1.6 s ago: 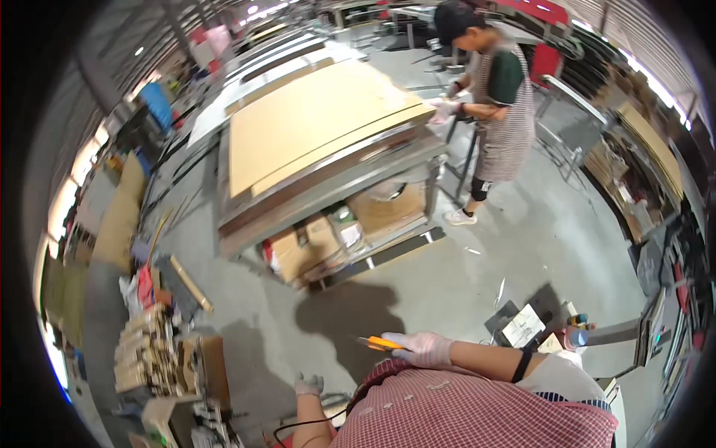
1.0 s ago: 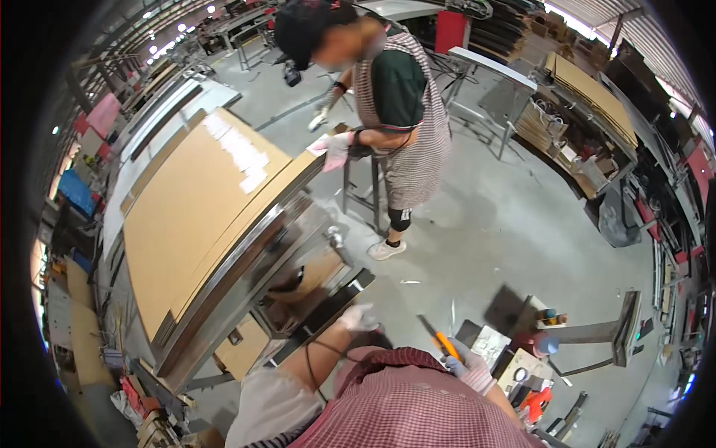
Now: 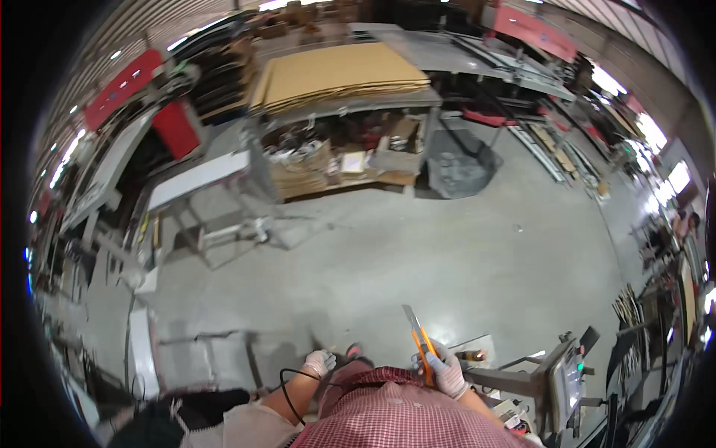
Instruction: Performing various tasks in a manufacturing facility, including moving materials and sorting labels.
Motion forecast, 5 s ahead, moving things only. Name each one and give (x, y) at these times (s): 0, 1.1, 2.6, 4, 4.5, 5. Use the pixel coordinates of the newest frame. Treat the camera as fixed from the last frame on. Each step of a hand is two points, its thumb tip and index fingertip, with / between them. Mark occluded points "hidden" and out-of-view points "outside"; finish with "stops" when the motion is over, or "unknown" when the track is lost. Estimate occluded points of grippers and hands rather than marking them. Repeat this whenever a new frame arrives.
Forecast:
orange utility knife: (422, 342) (604, 199) (652, 178) hidden hidden hidden
left hand: (325, 353)/(328, 350) (509, 213)/(507, 214) (642, 175)/(641, 180) (650, 161)/(649, 163) (647, 152)/(646, 153) (643, 147)/(642, 149)
right hand: (427, 358)/(421, 345) (608, 195)/(601, 202) (653, 178)/(651, 178) (651, 157)/(650, 158) stops

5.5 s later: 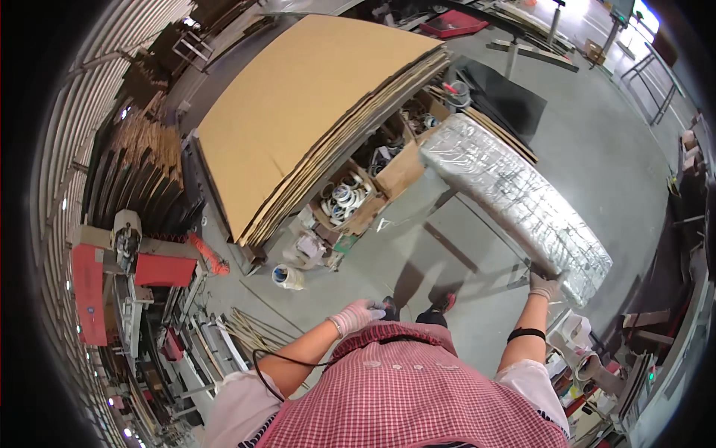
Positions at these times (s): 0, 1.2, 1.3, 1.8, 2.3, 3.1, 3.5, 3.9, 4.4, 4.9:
metal trestle with plastic-wrapped top: (520, 202) (499, 288) stops
red-handled knife: (450, 88) (450, 88) (450, 88) (445, 80) (459, 38) (402, 1) (401, 5) (403, 11) (423, 27) (448, 36)
left hand: (383, 312)/(383, 308) (387, 159)/(391, 161) (390, 141)/(396, 144) (428, 99)/(429, 103) (402, 31)/(398, 28) (408, 43)/(402, 37) (407, 43)/(400, 36) (408, 45)/(401, 37) (406, 49)/(398, 39) (403, 49)/(397, 37)
right hand: (569, 270)/(559, 260) (564, 270)/(569, 272) (547, 206)/(550, 207) (449, 102)/(444, 106) (479, 91)/(478, 93) (448, 52)/(452, 52) (450, 55)/(455, 56) (437, 57)/(442, 60) (447, 73)/(451, 78) (448, 71)/(450, 76)

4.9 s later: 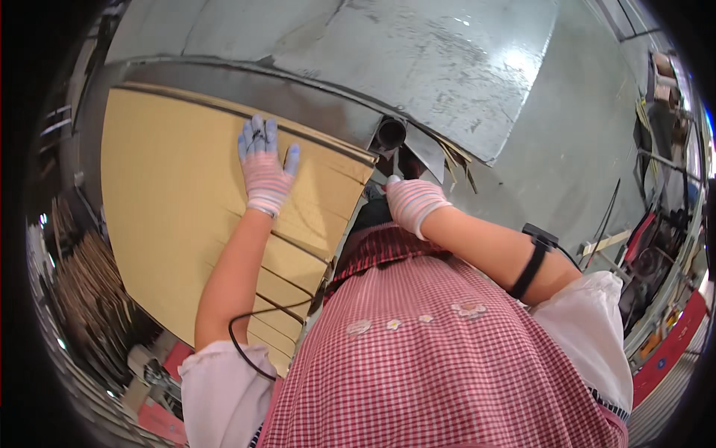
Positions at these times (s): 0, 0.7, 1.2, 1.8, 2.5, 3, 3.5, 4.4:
long tan offcut strip: (252, 114) (252, 114) (252, 114) (286, 88) hidden hidden hidden hidden
left hand: (294, 145)/(269, 116) (292, 143)/(270, 114) (301, 159)/(268, 136) (310, 165)/(275, 144) (365, 251)/(336, 229) (350, 356)/(333, 357) (358, 373)/(351, 374) (292, 396)/(289, 392)
right hand: (395, 195)/(396, 191) (452, 213)/(452, 209) (384, 124)/(398, 113) (443, 152)/(437, 117) outside outside outside/(341, 446) (234, 363)/(229, 361)

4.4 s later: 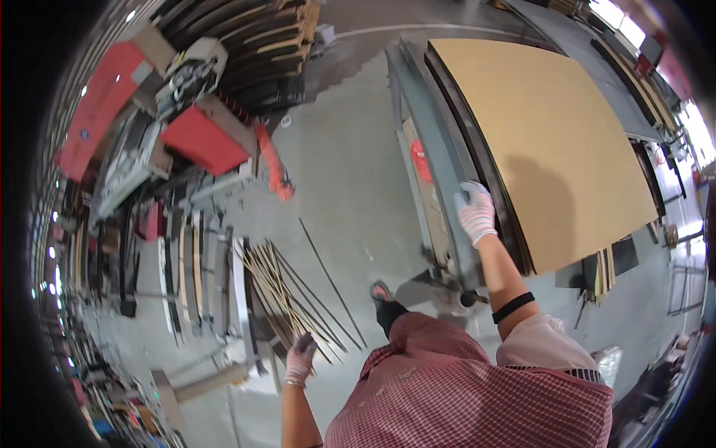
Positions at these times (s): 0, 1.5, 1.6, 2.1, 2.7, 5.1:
long metal bar: (453, 140) (398, 36) (398, 37) (462, 8) (583, 46) hidden
left hand: (313, 348)/(307, 339) (383, 37)/(386, 46) (392, 33)/(396, 43) (470, 4)/(474, 11) (568, 40)/(576, 47) (526, 52)/(527, 56)
right hand: (454, 198)/(459, 187) (393, 44)/(399, 50) (391, 39)/(397, 45) (434, 13)/(452, 25) (528, 36)/(533, 46) (420, 66)/(414, 72)

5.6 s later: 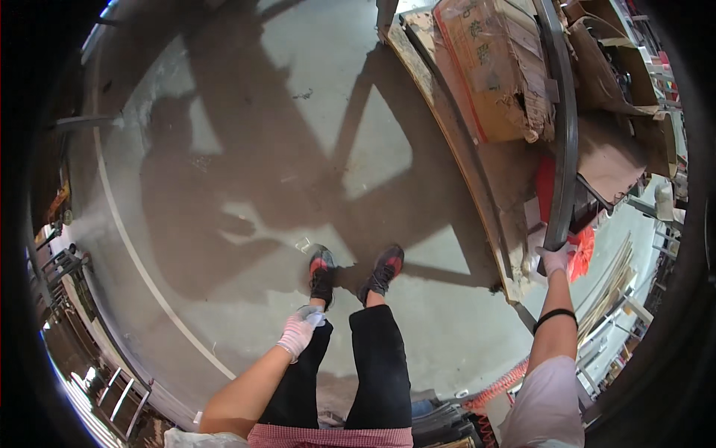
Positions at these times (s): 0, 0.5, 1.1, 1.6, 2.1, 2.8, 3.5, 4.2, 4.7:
stack of slit tan sheets: (654, 186) (654, 186) (654, 186) (654, 186) (654, 186) (654, 186) (654, 186) (641, 140) (620, 115)
long metal bar: (566, 123) (520, 343) (416, 444) hidden (592, 402) (665, 309) (680, 295) hidden (711, 235)
left hand: (325, 313)/(325, 308) (538, 258)/(541, 274) unknown
right hand: (542, 251)/(570, 244) outside/(469, 440) outside outside outside/(531, 447) (566, 432)/(569, 424) (588, 428)/(593, 416) (603, 423)/(606, 414) (607, 417)/(610, 405)

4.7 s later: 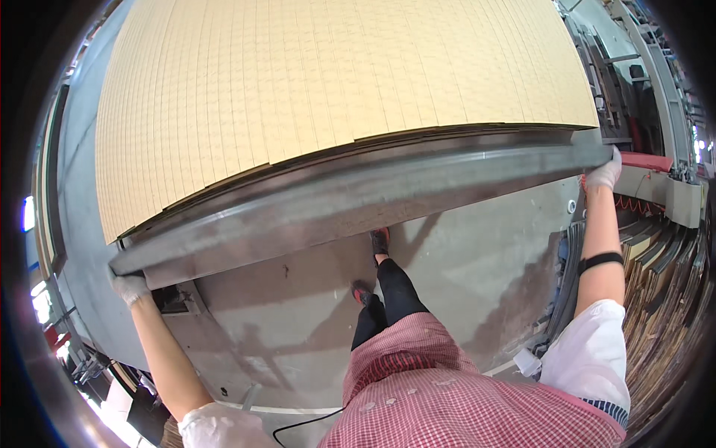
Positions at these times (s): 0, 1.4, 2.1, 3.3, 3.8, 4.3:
stack of slit tan sheets: (324, 73) (317, 28) outside stops
long metal bar: (358, 198) (315, 69) (278, 90) (337, 163) (373, 107) hidden
left hand: (111, 258)/(118, 241) (92, 203)/(99, 193) (100, 179)/(111, 164) (173, 170)/(178, 172) (346, 305)/(344, 298) (533, 153)/(523, 149)
right hand: (611, 145)/(602, 134) (597, 76)/(590, 69) (589, 76)/(579, 70) (546, 169)/(542, 172) (387, 120)/(389, 124) (558, 147)/(554, 151)

